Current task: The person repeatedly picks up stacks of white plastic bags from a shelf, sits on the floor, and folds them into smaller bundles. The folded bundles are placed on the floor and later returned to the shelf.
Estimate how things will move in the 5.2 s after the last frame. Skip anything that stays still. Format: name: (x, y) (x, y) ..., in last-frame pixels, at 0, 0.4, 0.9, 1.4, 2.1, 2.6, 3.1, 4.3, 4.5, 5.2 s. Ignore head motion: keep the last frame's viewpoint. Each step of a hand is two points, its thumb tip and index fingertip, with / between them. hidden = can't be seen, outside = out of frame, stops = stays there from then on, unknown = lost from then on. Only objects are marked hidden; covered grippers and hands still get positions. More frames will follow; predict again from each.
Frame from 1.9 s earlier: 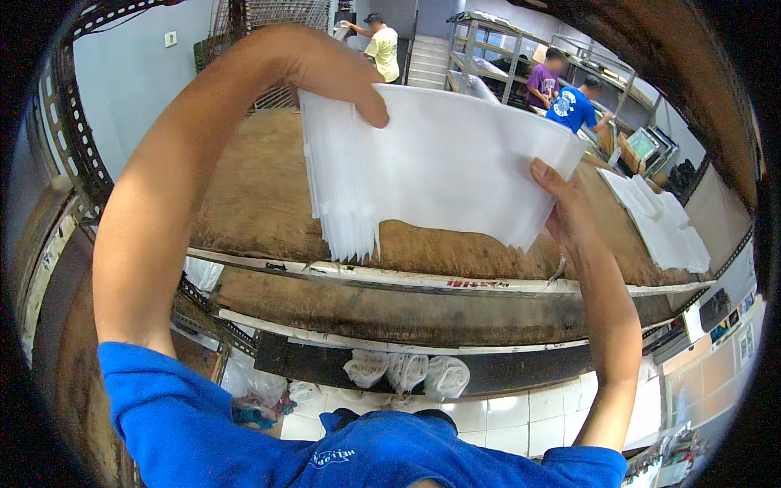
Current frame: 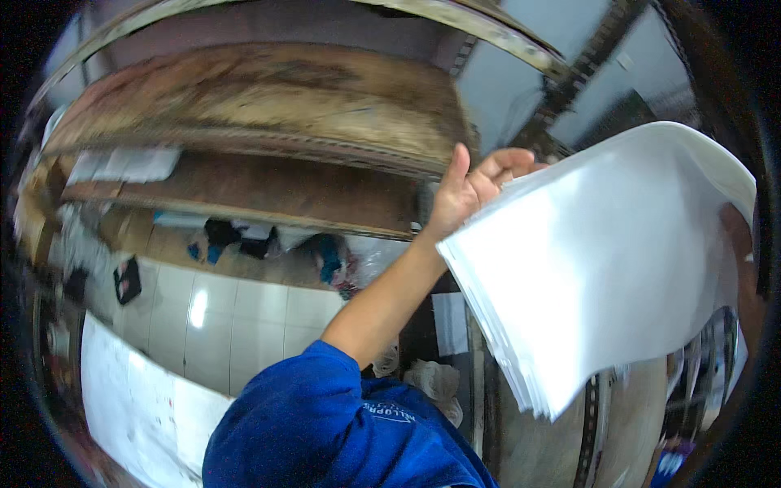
stack of white plastic bags: (598, 262) (439, 197) (423, 227) (413, 270) (310, 309) (293, 329) (300, 349) (283, 336) stops
stack of white plastic bags: hidden hidden hidden hidden hidden hidden hidden (220, 154) (220, 154) (237, 122)
left hand: (447, 142)/(532, 156) (316, 213)/(381, 184) (354, 209)/(392, 229) (373, 234)/(383, 264) (316, 288)/(309, 297) (298, 312)/(300, 310) (303, 341)/(314, 321) (260, 301)/(271, 293) (211, 253)/(218, 242) (212, 136)/(212, 130)
right hand: (733, 225)/(730, 197) (514, 126)/(518, 132) (476, 220)/(478, 221) (442, 310)/(445, 309) (317, 333)/(320, 335) (288, 354)/(282, 357) (300, 367)/(296, 369) (296, 366)/(306, 365) (303, 366)/(310, 371) (288, 283)/(297, 278)

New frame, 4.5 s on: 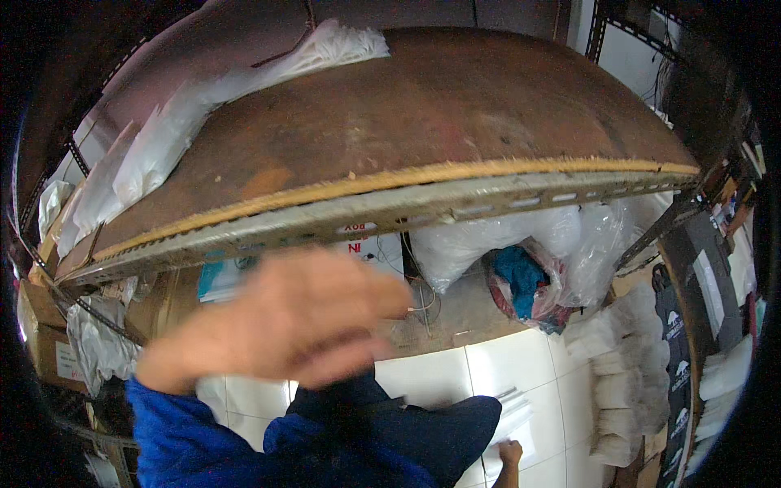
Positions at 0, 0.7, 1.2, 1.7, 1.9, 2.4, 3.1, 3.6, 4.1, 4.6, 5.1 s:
stack of white plastic bags: (323, 51) (323, 55) (294, 55) (306, 46) (310, 42) (315, 40) (318, 38) (488, 43) (629, 409) (510, 402) (495, 362)
left hand: (375, 354)/(402, 305) (274, 87)/(271, 83) (275, 86)/(278, 80) (258, 97)/(259, 81) (265, 98)/(265, 88) (271, 93)/(274, 89) (281, 89)/(280, 83) outside (634, 357)/(671, 312) (566, 355)/(596, 345) (504, 306)/(531, 283)
right hand: (496, 445)/(506, 446) (618, 334)/(621, 314) (284, 67)/(284, 55) (297, 84)/(301, 82) (297, 80)/(295, 79) (282, 76)/(291, 75) (298, 71)/(305, 71) outside (699, 385)/(708, 356) unknown

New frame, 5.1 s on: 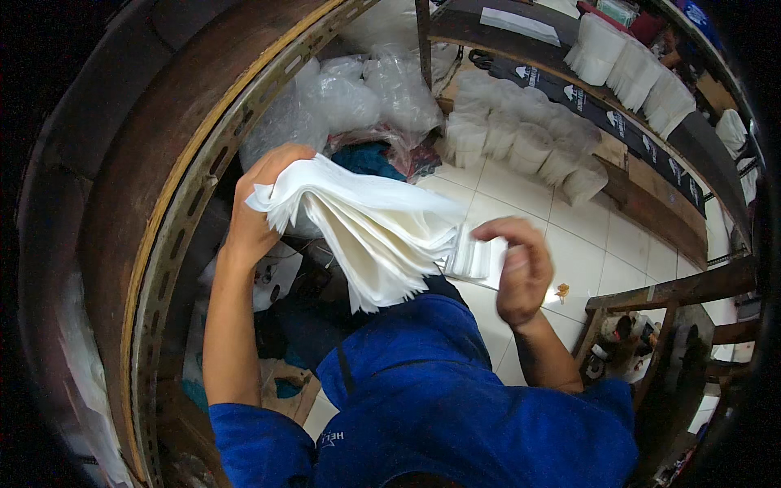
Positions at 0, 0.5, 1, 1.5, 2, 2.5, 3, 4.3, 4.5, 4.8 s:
stack of white plastic bags: (364, 222) (376, 225) (391, 213) (387, 206) (386, 219) (410, 213) (456, 262) (473, 300) stops
left hand: (313, 186)/(309, 155) (330, 184)/(328, 157) (344, 187)/(355, 164) (312, 182)/(328, 157) (342, 183)/(348, 159) (365, 179)/(384, 156) (415, 259)/(417, 247) (447, 305)/(443, 280) (432, 300)/(425, 279) (432, 300)/(431, 295)
right hand: (511, 254)/(491, 227) (439, 276)/(436, 240) (394, 281)/(394, 227) (418, 274)/(425, 240) (401, 299)/(404, 266) (427, 234)/(457, 174) (483, 271)/(487, 261) (487, 320)/(486, 296) stops

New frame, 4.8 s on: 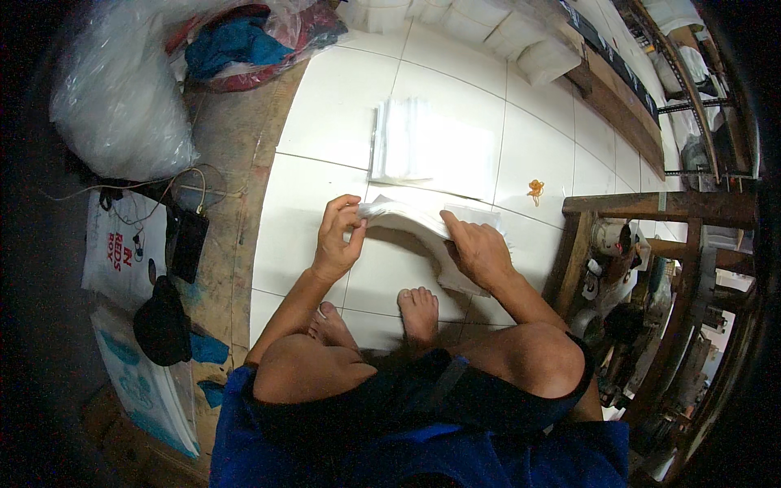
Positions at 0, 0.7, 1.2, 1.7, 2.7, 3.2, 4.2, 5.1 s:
stack of white plastic bags: (425, 222) (423, 226) (423, 228) (423, 234) stops
left hand: (360, 225)/(358, 217) (372, 235)/(373, 215) (377, 239)/(373, 218) (381, 243)/(376, 218) (382, 251)/(385, 227) (380, 242)/(380, 217) (390, 255)/(390, 226) (397, 252)/(394, 209)
right hand: (453, 245)/(447, 214) (453, 250)/(444, 222) (455, 252)/(442, 225) (451, 250)/(440, 236) stops

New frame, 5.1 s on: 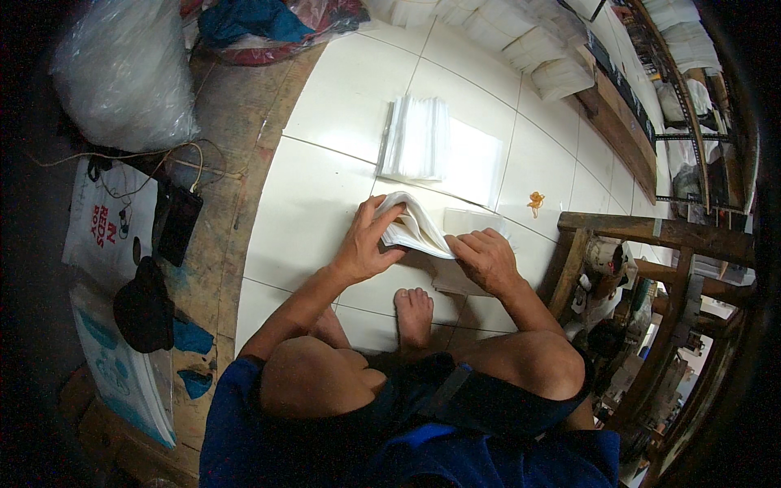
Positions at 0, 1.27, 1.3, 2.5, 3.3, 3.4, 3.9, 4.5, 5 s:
stack of white plastic bags: (430, 237) (427, 243) (428, 242) (433, 242) (437, 226) (437, 230) (435, 233) (462, 244) (452, 258)
left hand: (400, 252)/(402, 208) (400, 263)/(409, 235) (399, 262)/(411, 237) (380, 232)/(400, 211) (400, 247)/(410, 209) (403, 253)/(411, 215) (409, 243)/(409, 206) (395, 242)/(397, 223) (393, 232)/(407, 209)
right hand: (458, 254)/(449, 239) (451, 265)/(423, 255) (451, 264)/(424, 253) (459, 250)/(463, 228) (460, 228)/(463, 198) (465, 233)/(467, 201) (433, 231)/(458, 177) (375, 227)/(393, 155) (398, 225)/(421, 160)

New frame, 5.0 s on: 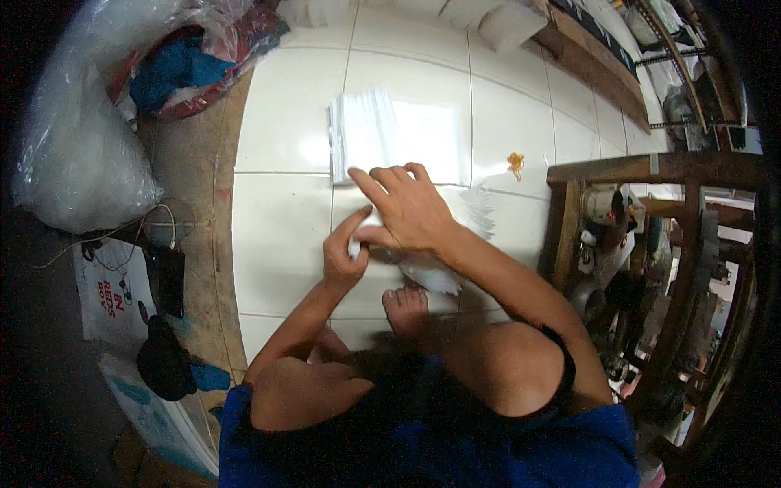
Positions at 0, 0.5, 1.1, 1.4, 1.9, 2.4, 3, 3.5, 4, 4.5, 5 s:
stack of white plastic bags: (421, 250) (404, 224) (411, 220) (404, 220) (404, 219) (415, 221) (369, 178) (409, 139) (396, 140) stops
left hand: (360, 234)/(365, 208) (361, 231)/(365, 208) (379, 240)/(378, 206) (382, 238)/(375, 203) (368, 218)/(376, 199) (380, 198)/(407, 142) (333, 146)/(331, 142) (380, 117)/(367, 117) (368, 122)/(342, 113) (364, 122)/(320, 128) (368, 122)/(328, 127)
right hand: (346, 234)/(356, 158) (389, 245)/(396, 173) (431, 221)/(442, 212) (415, 231)/(420, 196) (456, 235)/(455, 221) (480, 150)/(426, 135) (462, 173)/(413, 171) (449, 129)/(461, 121) (427, 137)/(449, 139) (420, 134)/(454, 133) (421, 124)/(443, 122)

